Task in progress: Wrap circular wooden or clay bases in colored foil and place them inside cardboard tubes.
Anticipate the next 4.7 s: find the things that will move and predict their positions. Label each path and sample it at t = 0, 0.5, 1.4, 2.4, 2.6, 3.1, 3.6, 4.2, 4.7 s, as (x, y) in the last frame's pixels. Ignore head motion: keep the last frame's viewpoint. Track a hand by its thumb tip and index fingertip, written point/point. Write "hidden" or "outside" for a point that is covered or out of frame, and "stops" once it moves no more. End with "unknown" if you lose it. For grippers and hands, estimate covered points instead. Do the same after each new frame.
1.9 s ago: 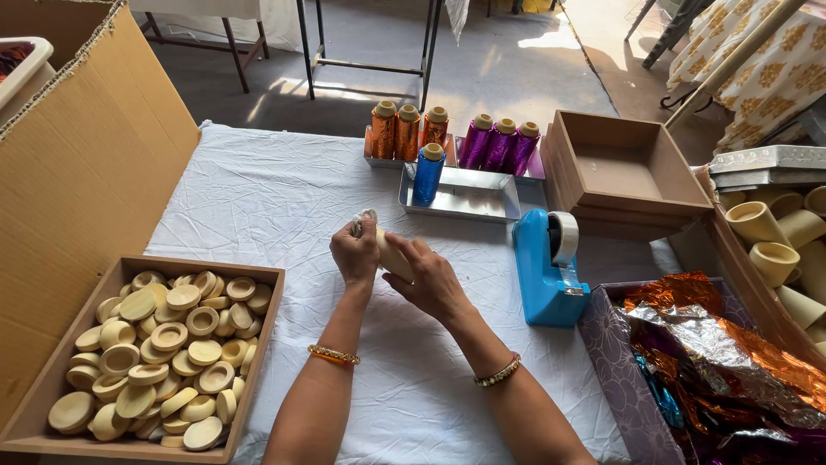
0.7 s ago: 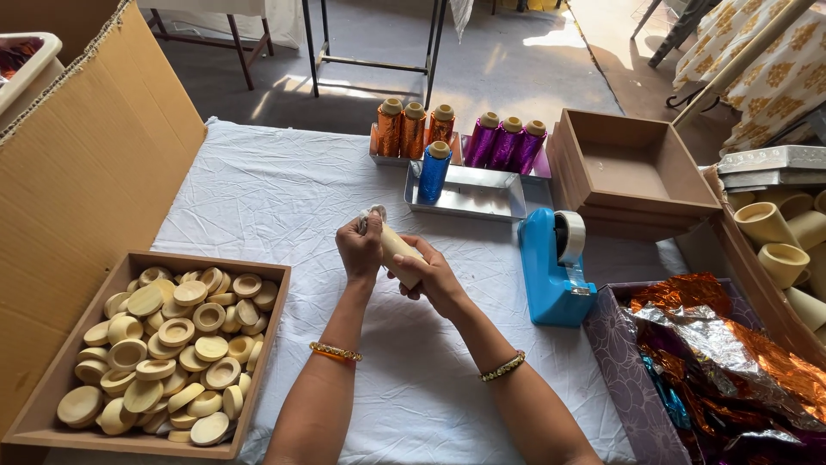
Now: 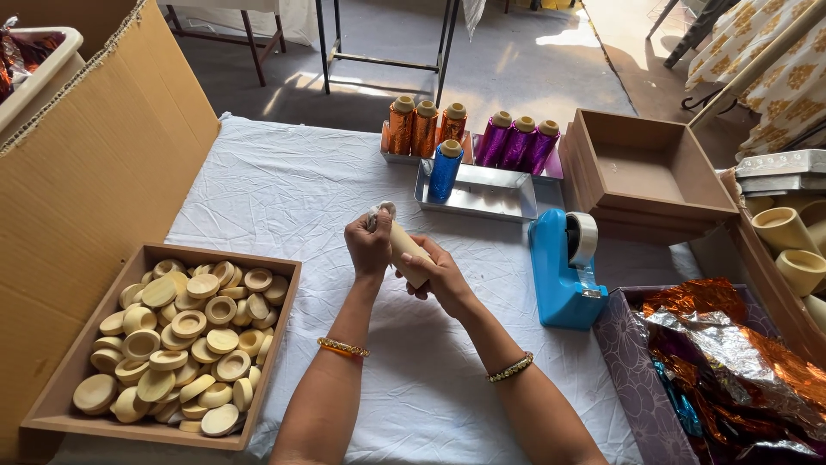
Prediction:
beige cardboard tube: (408, 252) (410, 251) (409, 255) (406, 253) (403, 251) (407, 253) (406, 250) (425, 239) (439, 236)
small white cloth: (379, 213) (384, 216) (382, 216) (376, 214) (378, 215) (378, 214) (382, 216) (404, 208) (430, 218)
left hand: (384, 209)/(389, 229) (389, 213)/(388, 232) (384, 211)/(391, 226) (380, 211)/(388, 228) (381, 212)/(386, 231) (381, 212)/(389, 227) (386, 213)/(392, 228) (404, 210)/(404, 200) (438, 266)/(437, 200)
right hand: (406, 256)/(400, 241) (393, 274)/(412, 230) (406, 255)/(404, 255) (403, 254)/(400, 242) (392, 271)/(406, 230) (405, 256)/(404, 241) (393, 270)/(407, 230) (424, 241)/(447, 205) (453, 237)/(451, 229)

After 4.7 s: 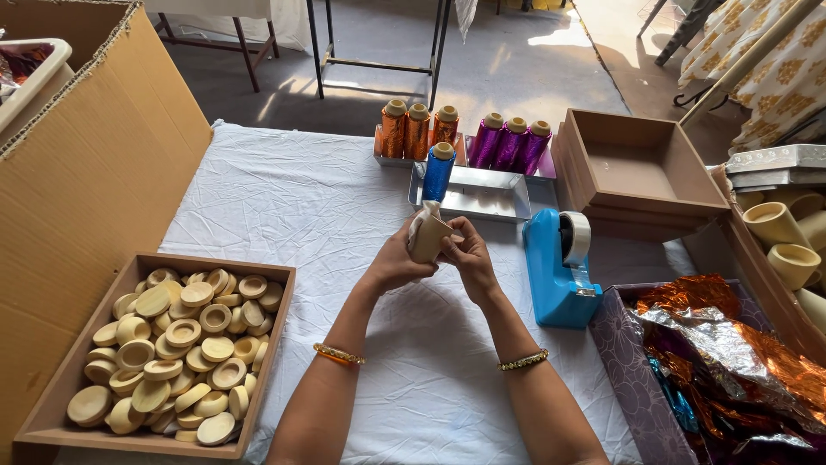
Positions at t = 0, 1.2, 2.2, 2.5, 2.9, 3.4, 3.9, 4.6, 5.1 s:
beige cardboard tube: (430, 238) (436, 249) (425, 242) (437, 239) (428, 238) (433, 239) (422, 248) (405, 254) (401, 252)
small white cloth: (421, 220) (431, 233) (412, 231) (412, 243) (405, 229) (399, 237) (389, 241) (371, 230) (365, 229)
left hand: (430, 267)/(427, 202) (448, 278)/(436, 209) (446, 274)/(436, 231) (431, 273)/(416, 250) (406, 221)/(407, 218) (415, 225)/(417, 216) (402, 217)/(406, 216) (377, 213)/(385, 207) (373, 215)/(381, 208)
right hand: (443, 238)/(442, 231) (457, 236)/(451, 237) (436, 241)/(433, 237) (412, 260)/(428, 219) (425, 256)/(426, 216) (428, 246)/(432, 217) (422, 242)/(422, 224) (407, 251)/(398, 238) (388, 270)/(402, 224)

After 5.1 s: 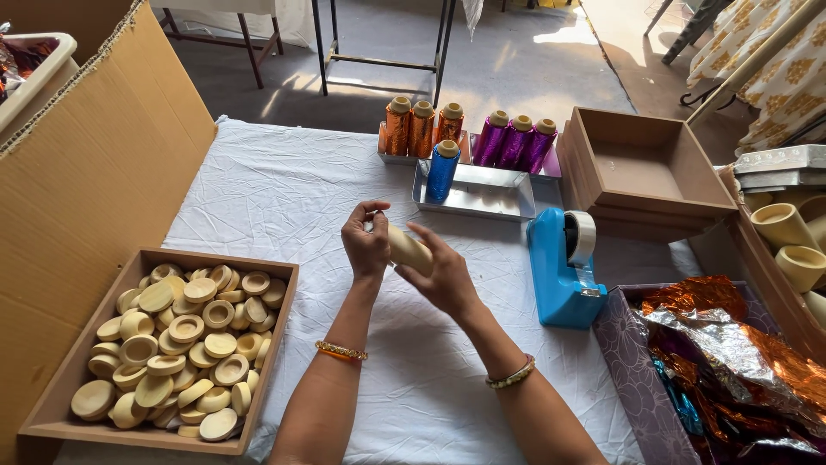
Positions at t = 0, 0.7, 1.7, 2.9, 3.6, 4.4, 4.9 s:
beige cardboard tube: (408, 251) (406, 251) (445, 240) (449, 233) (438, 243) (473, 249) (474, 248)
small white cloth: (373, 227) (376, 227) (436, 215) (431, 215) (426, 251) (416, 231) (416, 232)
left hand: (381, 214)/(389, 206) (387, 217)/(395, 214) (432, 233)/(429, 216) (452, 259)/(442, 221) (456, 275)/(453, 249) (411, 230)/(411, 240) (411, 228)/(413, 238)
right hand: (395, 268)/(410, 222) (395, 269)/(400, 237) (428, 240)/(443, 209) (474, 229)/(467, 225) (435, 263)/(440, 227) (486, 270)/(483, 270) (529, 268)/(528, 274)

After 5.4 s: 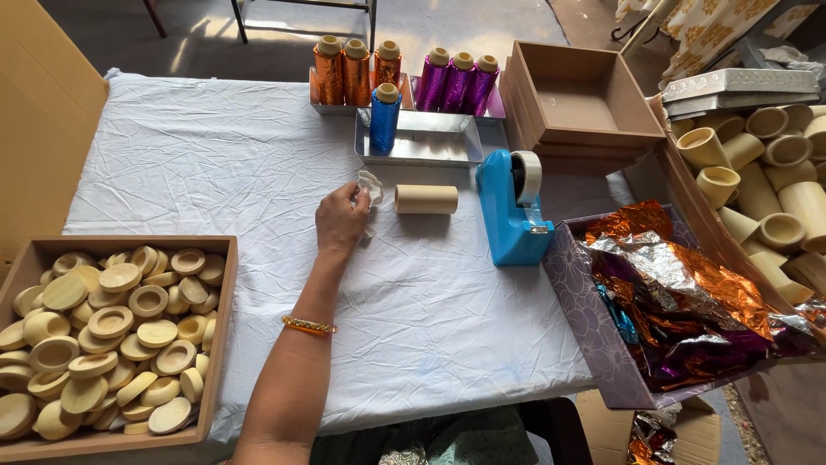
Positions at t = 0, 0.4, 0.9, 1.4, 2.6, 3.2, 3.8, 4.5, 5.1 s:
beige cardboard tube: (426, 199) (422, 194) (401, 200) (405, 204) (404, 199) (410, 189) (408, 190) (434, 179) (434, 179)
small white cloth: (369, 191) (363, 184) (373, 199) hidden (377, 216) (403, 179) (387, 200) (380, 159) (356, 206)
left hand: (364, 187)/(364, 199) (359, 178)/(361, 186) (374, 194)/(375, 188) (383, 203)/(391, 205) (377, 208)/(375, 199) (400, 208)/(406, 156) (416, 230)/(407, 191) (350, 166)/(394, 164) (179, 243)/(157, 248)

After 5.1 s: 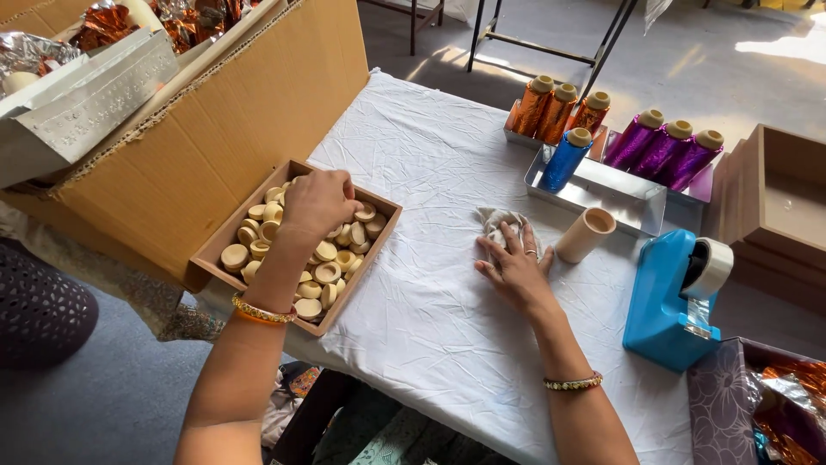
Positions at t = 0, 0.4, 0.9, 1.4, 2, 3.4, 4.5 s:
small white cloth: (501, 229) (493, 234) (527, 219) (529, 223) (542, 231) (547, 266) (548, 254)
round wooden base: hidden (364, 208) (482, 204) (519, 222) (532, 226) (541, 230) (539, 230)
left hand: (364, 199)/(350, 197) (364, 211)/(362, 201) (490, 204)/(497, 195) (520, 213)/(540, 209) (530, 214)/(545, 214) (545, 239)/(551, 223) (539, 227)/(547, 218)
right hand: (475, 265)/(477, 238) (498, 258)/(488, 235) (522, 233)/(526, 224) (517, 240)/(522, 228) (528, 240)/(534, 225) (546, 242)/(544, 234) (539, 236)/(543, 227)

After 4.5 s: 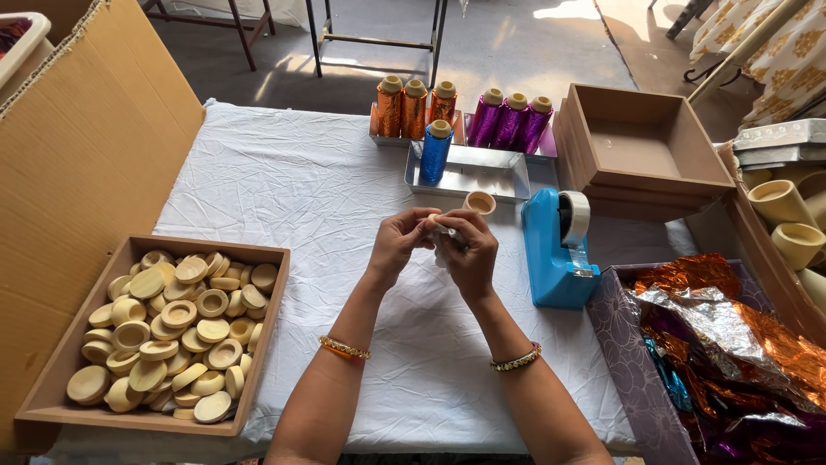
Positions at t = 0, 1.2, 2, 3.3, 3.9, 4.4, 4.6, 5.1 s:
small white cloth: (447, 244) (444, 248) (451, 239) (418, 222) (440, 246) (439, 235) (444, 238) (442, 220)
round wooden base: (432, 222) (435, 226) (437, 225) (416, 215) (440, 211) (432, 224) stops
left hand: (431, 221)/(436, 209) (438, 235)/(438, 212) (443, 234)/(439, 217) (416, 212)/(416, 217) (442, 226)/(436, 224) (434, 220)/(435, 212) stops
right hand: (433, 230)/(434, 221) (445, 223)/(455, 219) (438, 230)/(451, 227) (429, 240)/(423, 201) (450, 225)/(442, 206) (441, 230)/(439, 213) (451, 226)/(447, 211) (448, 227)/(447, 206)

